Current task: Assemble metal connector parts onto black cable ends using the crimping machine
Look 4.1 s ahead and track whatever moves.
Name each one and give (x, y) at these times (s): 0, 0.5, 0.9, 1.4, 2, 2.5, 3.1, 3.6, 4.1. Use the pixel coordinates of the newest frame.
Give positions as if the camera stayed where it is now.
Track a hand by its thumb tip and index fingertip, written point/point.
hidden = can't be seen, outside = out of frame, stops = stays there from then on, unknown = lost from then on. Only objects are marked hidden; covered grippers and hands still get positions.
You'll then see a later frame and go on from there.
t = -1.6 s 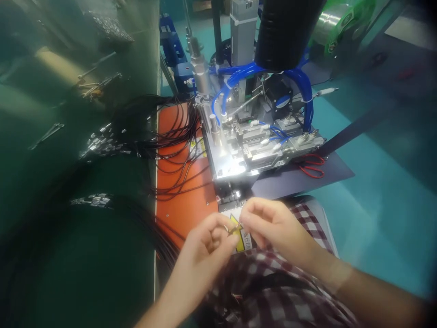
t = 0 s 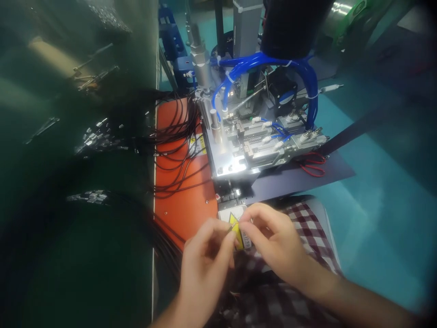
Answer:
black cable with stripped wire ends: (232, 229) (239, 228) (245, 221) (240, 222) (243, 223) (243, 224) (244, 225) (246, 228) (246, 229)
left hand: (237, 233)/(234, 239) (239, 225)/(237, 232) (246, 222)/(243, 219) (243, 216)/(237, 226) (244, 222)/(239, 228) (242, 223)/(237, 230) (243, 225)/(239, 231) (246, 229)/(240, 234) (247, 231)/(241, 237)
right hand: (243, 222)/(243, 230) (251, 228)/(251, 238) (248, 220)/(252, 230) (242, 224)/(247, 230) (246, 223)/(247, 226) (245, 225)/(249, 232) (246, 230)/(248, 228) (246, 230)/(252, 232) (247, 232)/(252, 235)

